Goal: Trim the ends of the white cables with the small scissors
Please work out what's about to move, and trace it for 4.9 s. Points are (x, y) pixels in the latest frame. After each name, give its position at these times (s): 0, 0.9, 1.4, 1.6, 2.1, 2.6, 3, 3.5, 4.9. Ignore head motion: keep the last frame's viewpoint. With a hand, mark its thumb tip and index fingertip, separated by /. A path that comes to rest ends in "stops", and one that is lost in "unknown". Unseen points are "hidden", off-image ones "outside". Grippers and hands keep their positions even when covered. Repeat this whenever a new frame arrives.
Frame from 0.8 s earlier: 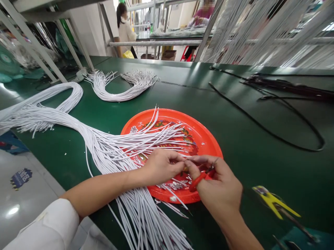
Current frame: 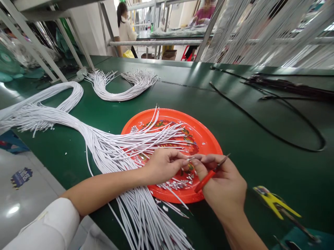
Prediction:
small red-handled scissors: (212, 173) (220, 170) (209, 173) (209, 173) (223, 164) (207, 162) (216, 168) (223, 172) (211, 172)
white cable: (188, 160) (189, 159) (187, 160) (188, 160) (196, 180) (182, 210) hidden hidden hidden
white cable: hidden hidden hidden hidden hidden (184, 158) (191, 158) (192, 160) (186, 158)
left hand: (189, 162)/(189, 165) (188, 161)/(188, 160) (184, 160)/(187, 162) (185, 162)/(188, 168) (195, 182)/(197, 182) (188, 207)/(189, 208) (191, 165)/(191, 162) (191, 163)/(193, 165) (187, 165)/(187, 171)
right hand: (193, 161)/(202, 162) (200, 155)/(205, 155) (196, 162)/(196, 159) (195, 162)/(196, 159) (207, 154)/(212, 153) (196, 161)/(197, 156) (200, 158)/(204, 158) (200, 159)/(209, 159) (192, 160)/(198, 160)

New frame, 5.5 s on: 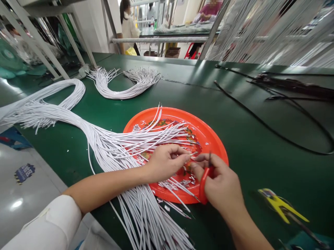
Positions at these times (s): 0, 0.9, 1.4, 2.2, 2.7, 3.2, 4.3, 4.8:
small red-handled scissors: (207, 174) (196, 177) (196, 177) (216, 176) (203, 174) (223, 174) (229, 172) (209, 162)
white cable: (190, 155) (190, 157) (191, 159) (190, 158) (188, 167) (197, 171) (193, 159) (185, 192)
left hand: (190, 156)/(190, 159) (190, 162)/(193, 164) (190, 161)/(193, 164) (187, 160)/(191, 164) (185, 168)/(190, 171) (194, 168)/(200, 173) (191, 161)/(194, 162) (188, 186)/(186, 187)
right hand: (191, 163)/(196, 162) (186, 167)/(186, 167) (183, 169)/(186, 169) (200, 164)/(199, 161) (200, 173)/(194, 166) (200, 169)/(209, 166) (210, 154)/(219, 158) (202, 160)/(202, 154)

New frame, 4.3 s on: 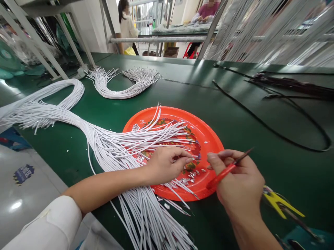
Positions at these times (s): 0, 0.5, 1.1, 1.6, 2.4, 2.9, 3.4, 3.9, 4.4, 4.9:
small red-handled scissors: (228, 169) (208, 161) (223, 171) (223, 170) (224, 173) (222, 171) (216, 172) (213, 173) (209, 174) (204, 174)
white cable: (192, 157) (184, 190) hidden hidden hidden hidden hidden hidden hidden hidden
white cable: hidden (188, 156) (194, 159) (194, 158) (192, 163) (192, 161) (193, 162) (194, 166) (196, 163) (189, 153)
left hand: (190, 159)/(193, 160) (188, 184)/(185, 185) (192, 162)/(198, 159) (190, 161)/(196, 161) (196, 167)/(198, 164) (193, 163)/(192, 164) (189, 163)/(190, 167) (191, 168)/(192, 170) (194, 164)/(196, 169) (189, 154)/(191, 155)
right hand: (209, 152)/(218, 156) (201, 158)/(201, 153) (201, 157)/(208, 154) (200, 157)/(208, 155) (199, 160)/(207, 159) (200, 158)/(207, 157) (201, 164)/(201, 161) (200, 166)/(203, 166) unknown

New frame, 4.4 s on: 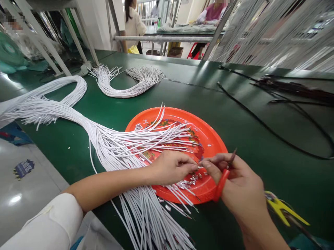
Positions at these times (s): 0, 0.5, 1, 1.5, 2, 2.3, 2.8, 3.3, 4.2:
small red-handled scissors: (212, 177) (207, 177) (200, 178) (201, 180) (215, 175) (207, 175) (218, 182) (230, 177) (225, 176)
white cable: (199, 166) (193, 155) (194, 158) (192, 156) (192, 161) (188, 165) (195, 173) (199, 169) (197, 157)
left hand: (197, 167)/(199, 172) (193, 156)/(195, 157) (195, 161)/(198, 164) (189, 158)/(193, 162) (190, 160)/(192, 166) (184, 167)/(188, 171) (191, 171)/(195, 177) (194, 168)/(199, 169) (194, 158)/(195, 162)

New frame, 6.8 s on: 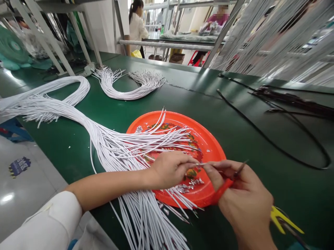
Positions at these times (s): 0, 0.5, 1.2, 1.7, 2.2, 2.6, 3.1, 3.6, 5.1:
small red-handled scissors: (228, 183) (224, 181) (218, 184) (222, 180) (221, 182) (236, 178) (199, 181) (199, 182) (221, 180)
white cable: (200, 164) (197, 164) (194, 161) (196, 165) (195, 165) (194, 163) (192, 158) (194, 162) (195, 166)
left hand: (193, 164)/(200, 166) (193, 165)/(196, 166) (195, 162)/(192, 167) (195, 165)/(195, 168) (192, 165)/(192, 169) (192, 164)/(196, 168) (190, 158)/(192, 162) (194, 166)/(196, 168) (190, 167)/(196, 172)
right hand: (205, 166)/(213, 165) (201, 164)/(212, 164) (200, 167)/(206, 175) (202, 164)/(215, 170) (198, 164)/(215, 173) (208, 163)/(223, 165) (185, 172)/(191, 175) (187, 172)/(189, 172) (201, 168)/(203, 164)

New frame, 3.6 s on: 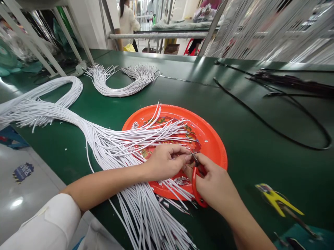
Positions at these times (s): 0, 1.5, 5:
small red-handled scissors: (196, 174) (217, 170) hidden
right hand: (184, 165)/(186, 164) (198, 160)/(200, 155) unknown

